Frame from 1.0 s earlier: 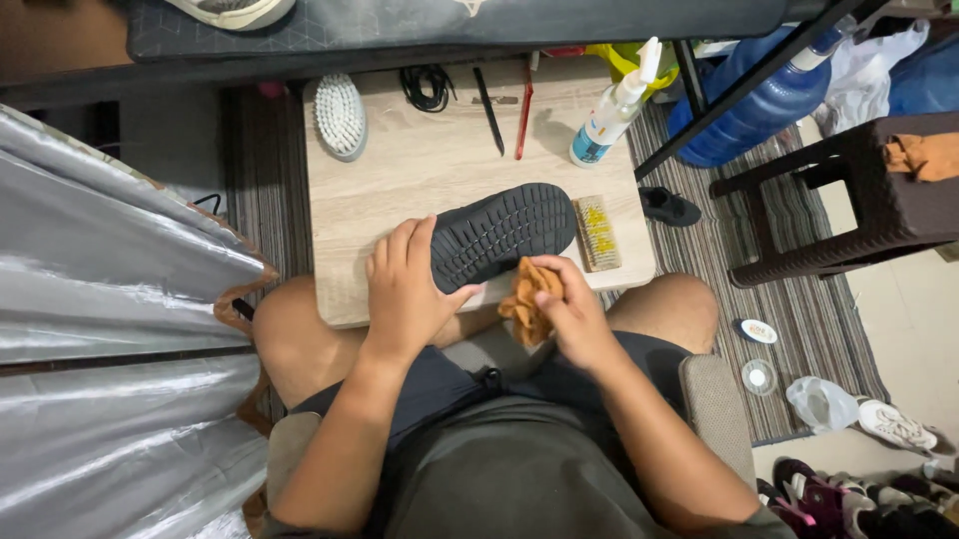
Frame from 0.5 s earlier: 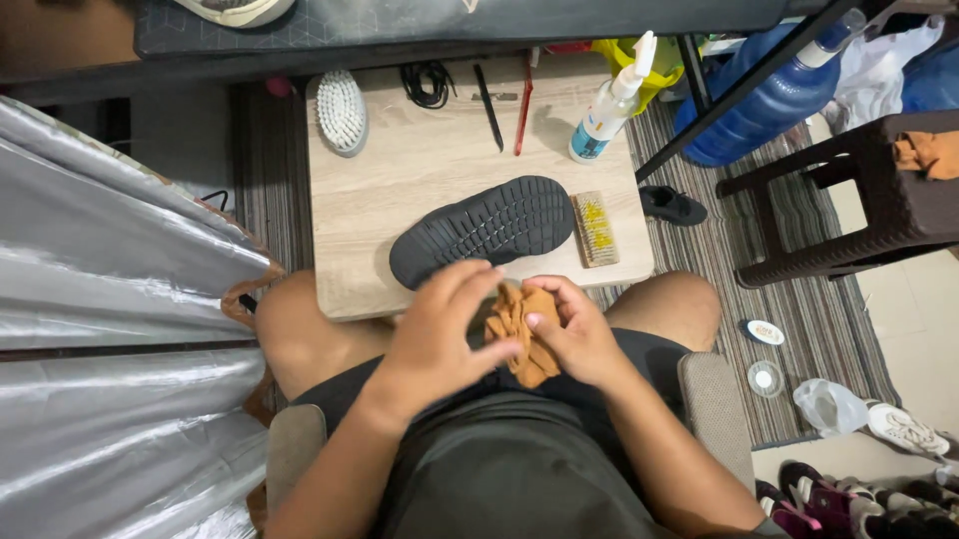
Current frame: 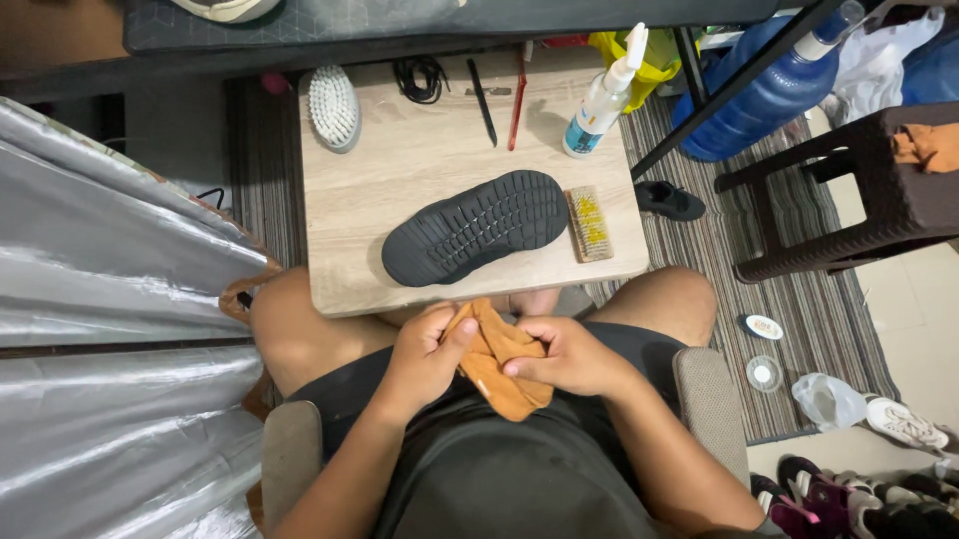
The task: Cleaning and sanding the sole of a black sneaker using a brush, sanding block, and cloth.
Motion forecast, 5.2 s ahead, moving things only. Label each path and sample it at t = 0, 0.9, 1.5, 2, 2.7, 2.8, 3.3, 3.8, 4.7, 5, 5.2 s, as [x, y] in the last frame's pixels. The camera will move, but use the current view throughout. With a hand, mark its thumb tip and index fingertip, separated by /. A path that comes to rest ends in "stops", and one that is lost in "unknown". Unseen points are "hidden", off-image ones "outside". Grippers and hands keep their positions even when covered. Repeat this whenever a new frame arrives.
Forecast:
orange cloth: [499, 361] [523, 378] [524, 363] [552, 279] [480, 246] [487, 279] [511, 207] [502, 223] [491, 234] [467, 259] [527, 277]
left hand: [478, 316]/[460, 344] [488, 373]/[488, 357] [480, 352]/[483, 336] [480, 303]/[476, 278] [465, 256]/[443, 202] [468, 265]/[442, 203] [464, 267]/[442, 205] [449, 257]/[437, 208] [435, 254]/[435, 207] [454, 259]/[437, 202] [461, 284]/[413, 195]
right hand: [505, 372]/[509, 359] [556, 383]/[547, 367] [569, 364]/[559, 347] [546, 283]/[559, 240] [486, 276]/[480, 246] [491, 304]/[487, 281] [487, 226]/[484, 196] [458, 232]/[445, 216] [459, 251]/[443, 225] [474, 278]/[454, 270] [522, 262]/[524, 234]

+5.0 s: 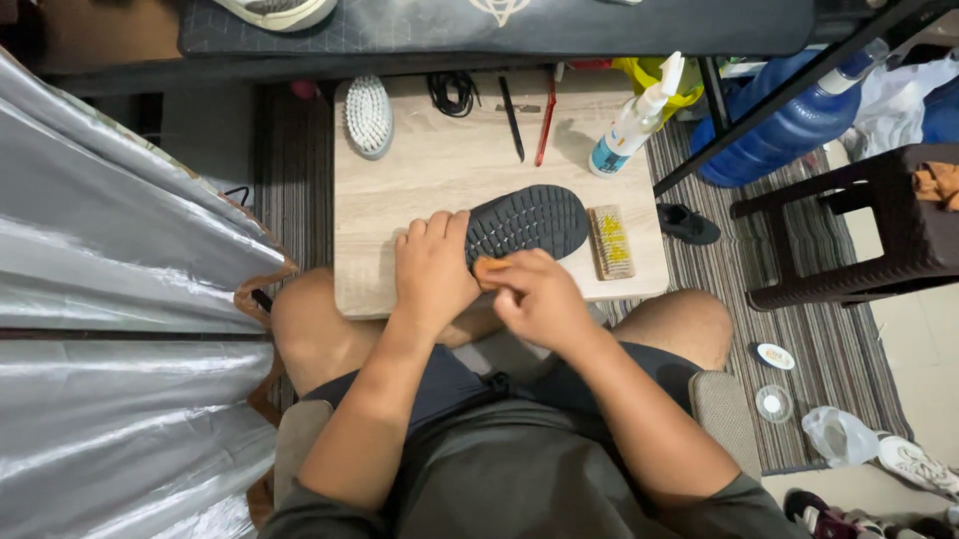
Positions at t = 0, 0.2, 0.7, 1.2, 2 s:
orange cloth: [493, 271] [551, 292] [551, 329] [534, 327] [529, 317]
left hand: [478, 271]/[464, 214] [485, 296]/[444, 206] [525, 318]/[503, 262] [546, 347]/[523, 290] [494, 298]/[495, 295]
right hand: [498, 291]/[480, 282] [546, 277]/[549, 249] [565, 299]/[552, 285] [551, 304]/[546, 292] [543, 303]/[555, 290]

